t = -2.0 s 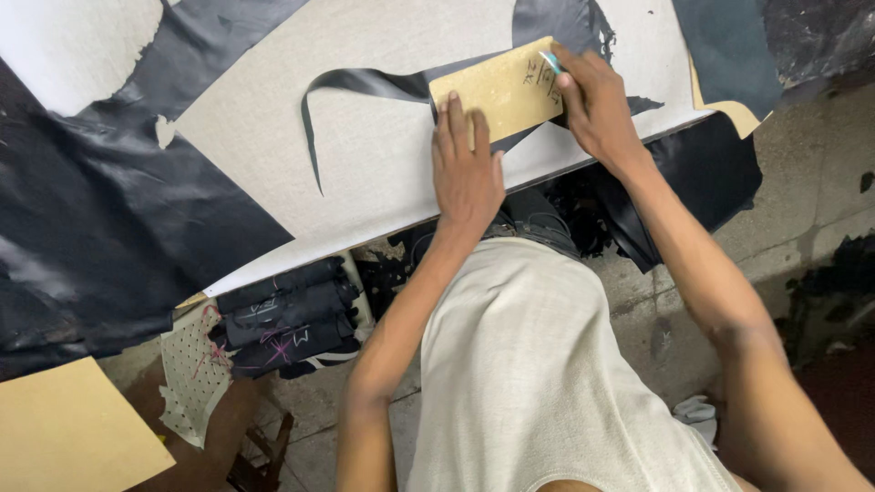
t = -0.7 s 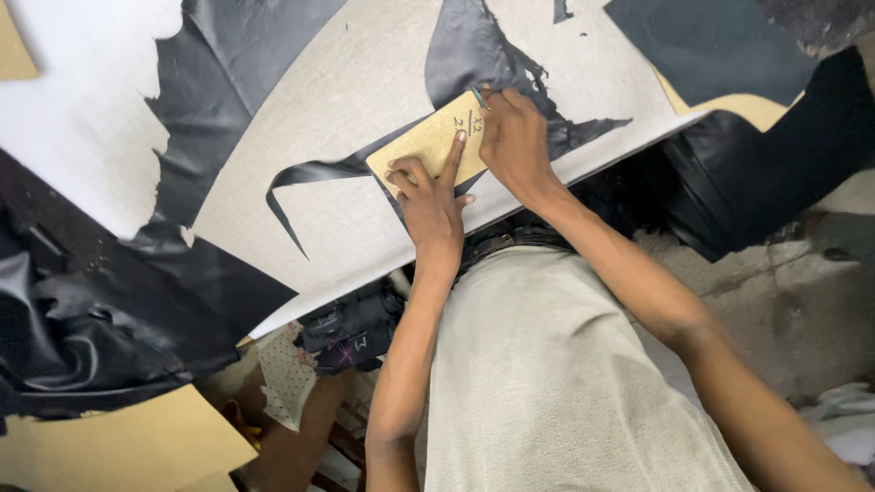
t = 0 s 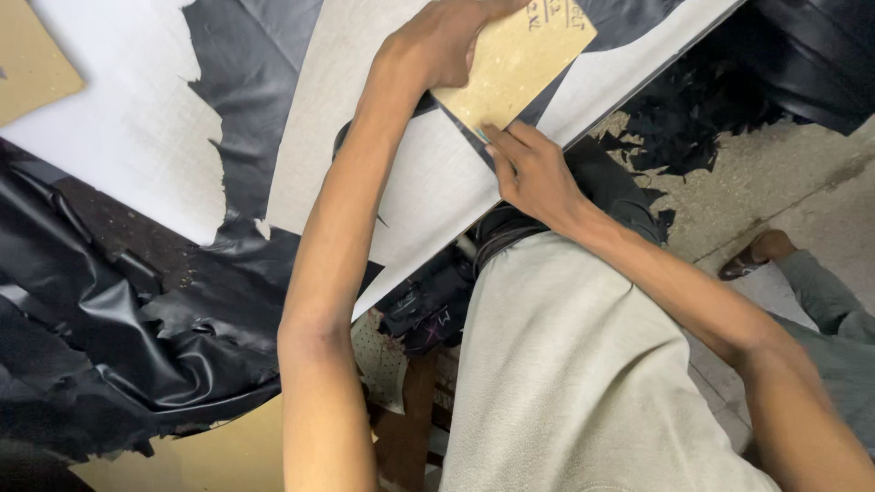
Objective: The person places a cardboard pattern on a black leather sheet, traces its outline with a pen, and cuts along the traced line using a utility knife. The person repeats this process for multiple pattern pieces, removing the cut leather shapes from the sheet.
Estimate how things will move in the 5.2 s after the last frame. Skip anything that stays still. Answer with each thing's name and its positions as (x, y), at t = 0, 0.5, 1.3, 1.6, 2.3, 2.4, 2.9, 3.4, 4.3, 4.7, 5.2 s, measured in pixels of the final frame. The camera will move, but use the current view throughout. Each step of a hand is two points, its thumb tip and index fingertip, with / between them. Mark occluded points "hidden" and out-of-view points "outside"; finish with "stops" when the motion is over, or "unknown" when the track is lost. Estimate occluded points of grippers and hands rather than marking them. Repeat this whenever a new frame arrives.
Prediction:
teal utility knife: (483, 135) (499, 116) (521, 88) (494, 99) (424, 110) (401, 102) (393, 48) (550, 180) outside (526, 22) (504, 75)
rectangular cardboard pattern: (517, 61) (515, 57) (480, 61) (436, 84) (411, 191) (423, 198) (473, 186) (524, 220) hidden hidden hidden
large black leather sheet: (239, 260) (239, 260) (239, 260) (239, 260) (239, 260) (239, 260) (239, 260) (239, 260) (197, 84) stops
thin black leather strip: (340, 139) (340, 139) (340, 139) (340, 139) (340, 139) (340, 139) (340, 139) (340, 139) (340, 139) (364, 161) (414, 213)
jagged black leather scrap: (629, 19) (629, 19) (629, 19) (629, 19) (629, 19) (629, 19) (629, 19) (629, 19) (629, 19) outside (414, 11)
rectangular black leather piece: hidden hidden hidden hidden (358, 163) (358, 163) (398, 145) (504, 215) hidden hidden hidden
left hand: (442, 70)/(503, 6) (439, 68)/(480, 16) (454, 44)/outside (422, 58)/outside (442, 204)/(401, 169) (453, 211)/(409, 178) (476, 199)/(455, 183) (495, 226)/(502, 210) outside (435, 167)/(418, 166) (449, 278)/(442, 271)
right hand: (495, 149)/(484, 122) (452, 112)/(437, 87) (479, 144)/(437, 140) (456, 156)/(425, 149) (424, 122)/(414, 105) (403, 126)/(391, 101) (409, 75)/(417, 63) (538, 198)/(517, 194) outside (528, 47)/(537, 12) (496, 92)/(503, 70)

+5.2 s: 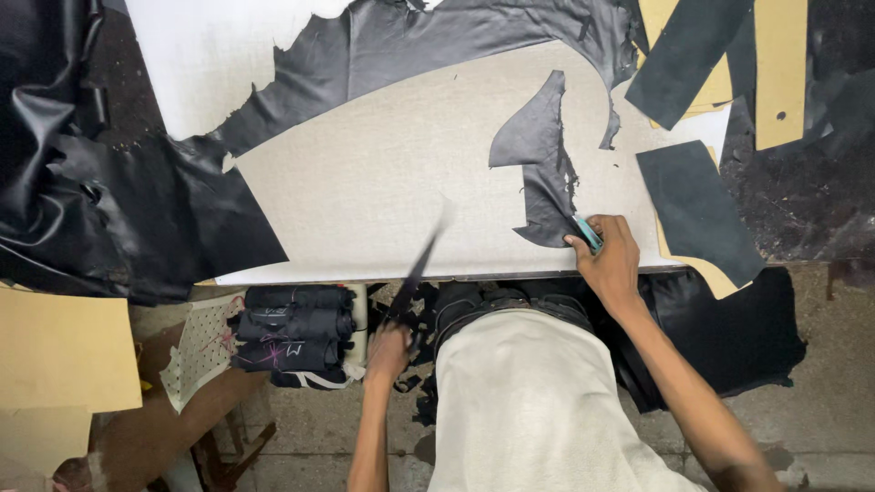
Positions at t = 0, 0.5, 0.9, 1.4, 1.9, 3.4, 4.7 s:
teal utility knife: (587, 232) (609, 278) (684, 102) (680, 104) (620, 242) (749, 333) (520, 128)
long curved cardboard pattern: (704, 273) (704, 273) (704, 273) (704, 273) (704, 273) (717, 282) (445, 174)
large black leather sheet: (328, 75) (328, 75) (426, 99) (437, 128) (402, 194) (358, 192) (277, 179)
jagged black leather scrap: (540, 164) (579, 256) (627, 258) (627, 258) (627, 258) hidden hidden
left hand: (410, 342)/(408, 333) (273, 229)/(278, 220) (297, 141)/(267, 124) (296, 146)/(290, 159) (295, 206)/(288, 202) (553, 206)/(556, 163) (359, 214)/(355, 186)
right hand: (574, 237)/(588, 229) (593, 291)/(604, 283) (663, 106)/(691, 115) (660, 115)/(673, 129) (602, 247)/(606, 262) (748, 312)/(759, 301) (501, 135)/(510, 139)

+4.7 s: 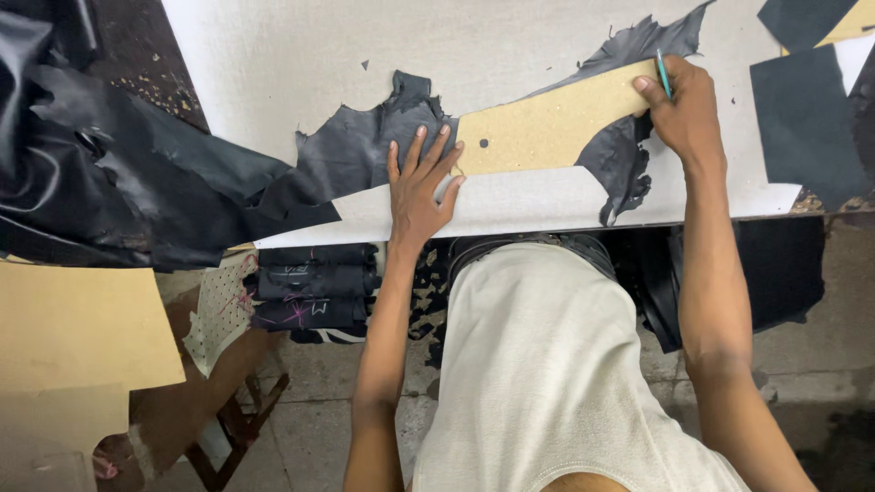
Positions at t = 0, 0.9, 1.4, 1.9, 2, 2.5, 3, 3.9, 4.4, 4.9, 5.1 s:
teal utility knife: (663, 74) (686, 91) (683, 107) (695, 103) (701, 102) (662, 108) (658, 87) (448, 85) (497, 83) (655, 83) (660, 97)
long curved cardboard pattern: (550, 126) (560, 130) (543, 143) (533, 143) (530, 144) (539, 117) (544, 108) (547, 106) (516, 125) (544, 103) (548, 110)
large black leather sheet: (362, 150) (362, 150) (362, 150) (362, 150) (362, 150) (362, 150) (362, 150) (328, 125) (328, 136) (361, 123) (364, 132)
left hand: (462, 177)/(461, 145) (594, 171)/(601, 120) (628, 130)/(659, 79) (655, 117)/(671, 68) (649, 124)/(661, 77) (470, 175)/(455, 148) (466, 164)/(460, 143) (470, 166)/(458, 134) (465, 180)/(444, 121) (480, 173)/(478, 114) (472, 163)/(472, 106)
right hand: (638, 82)/(645, 86) (680, 108)/(695, 103) (670, 108)/(688, 100) (665, 104)/(678, 114) (666, 101)/(682, 113) (643, 106)/(651, 85) (637, 92)/(650, 73) (444, 94)/(451, 88) (483, 91)/(503, 87) (635, 95)/(649, 67) (633, 100)/(650, 70)

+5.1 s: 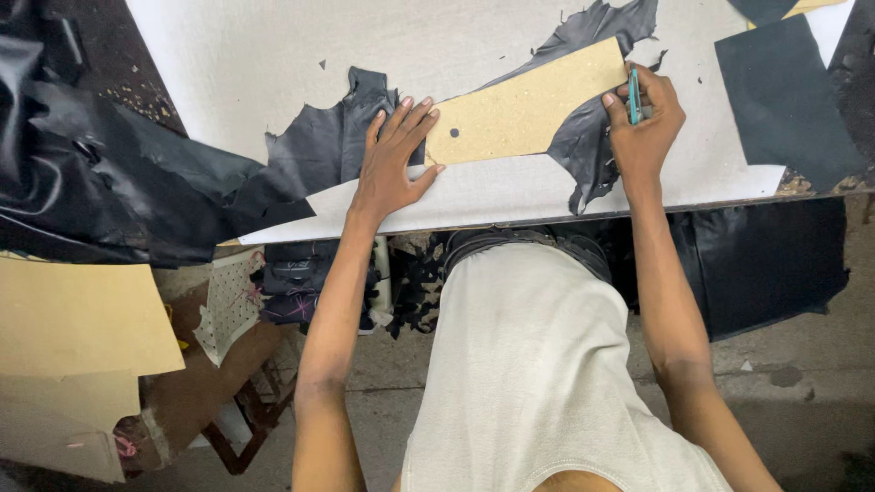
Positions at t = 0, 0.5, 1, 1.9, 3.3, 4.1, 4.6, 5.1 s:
teal utility knife: (634, 96) (644, 93) (654, 83) (498, 90) (664, 33) (457, 126) (422, 150) (493, 139)
long curved cardboard pattern: (524, 111) (543, 110) (540, 97) (538, 99) (560, 93) (541, 76) (503, 75) (509, 87)
large black leather sheet: (325, 144) (338, 130) stops
left hand: (441, 169)/(436, 113) (448, 161)/(447, 110) (451, 158)/(451, 110) (535, 199)/(527, 144) (544, 165)/(545, 110) (521, 97)/(510, 68) (500, 77)/(501, 57) (505, 89)/(501, 79)
right hand: (607, 99)/(622, 67) (619, 98)/(633, 68) (627, 90)/(637, 76) (484, 117)/(458, 79) (675, 59)/(675, 41) (454, 129)/(457, 106) (420, 141)/(421, 120) (462, 155)/(438, 137)

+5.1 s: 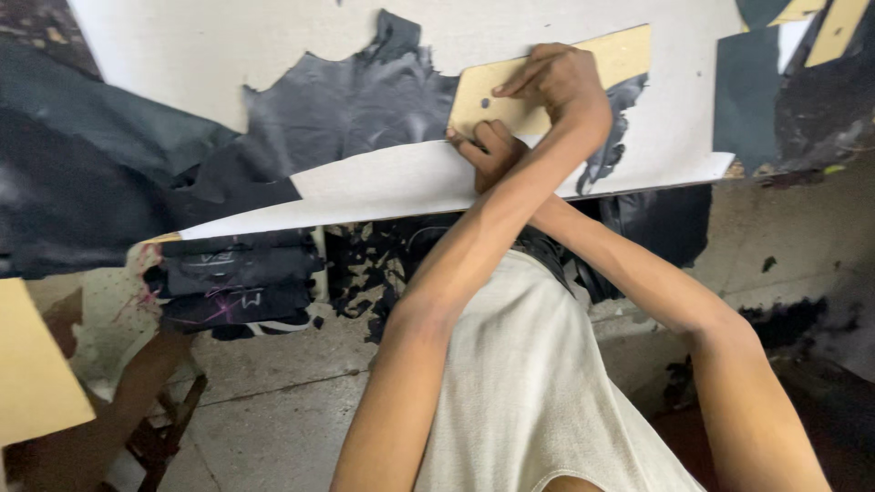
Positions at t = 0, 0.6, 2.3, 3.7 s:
teal utility knife: (513, 140) (599, 132) hidden (618, 151)
long curved cardboard pattern: (540, 89) (532, 95) (287, 213) (68, 406)
curved black leather piece: hidden hidden (493, 107) (543, 123)
small ragged black leather offcut: (615, 126) (591, 125) (562, 158) hidden
left hand: (514, 85)/(512, 75) (500, 102)/(510, 64) (267, 196)/(256, 185) (491, 164)/(480, 128)
right hand: (474, 153)/(453, 132) (603, 144)/(566, 128) unknown

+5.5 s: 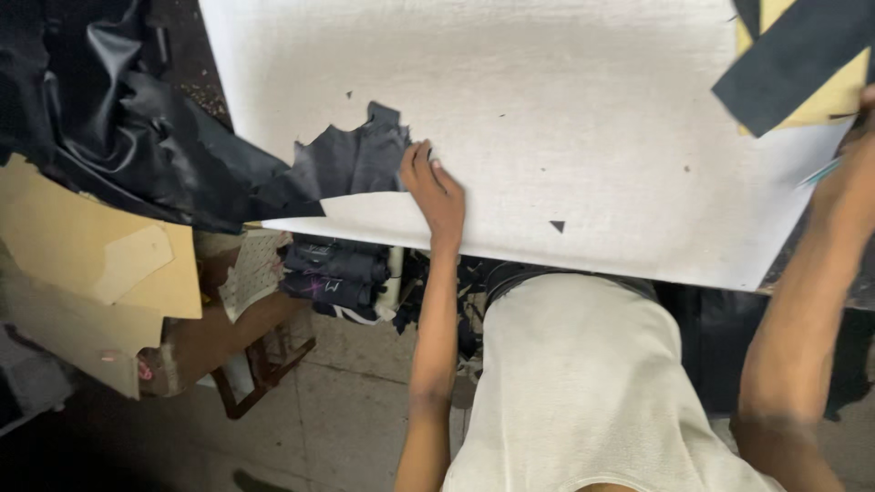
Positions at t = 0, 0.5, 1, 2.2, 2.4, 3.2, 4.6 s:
teal utility knife: hidden (638, 230) (623, 204) (668, 211) (670, 215) (626, 283) hidden
large black leather sheet: (353, 157) (342, 161) (398, 133) (504, 187) (514, 184) (536, 192) (512, 192)
left hand: (435, 160)/(429, 140) (449, 146)/(452, 148) (405, 143)/(399, 121) (447, 195)/(439, 185) (511, 205)/(498, 158) (496, 216)/(476, 178) (470, 222)/(465, 200)

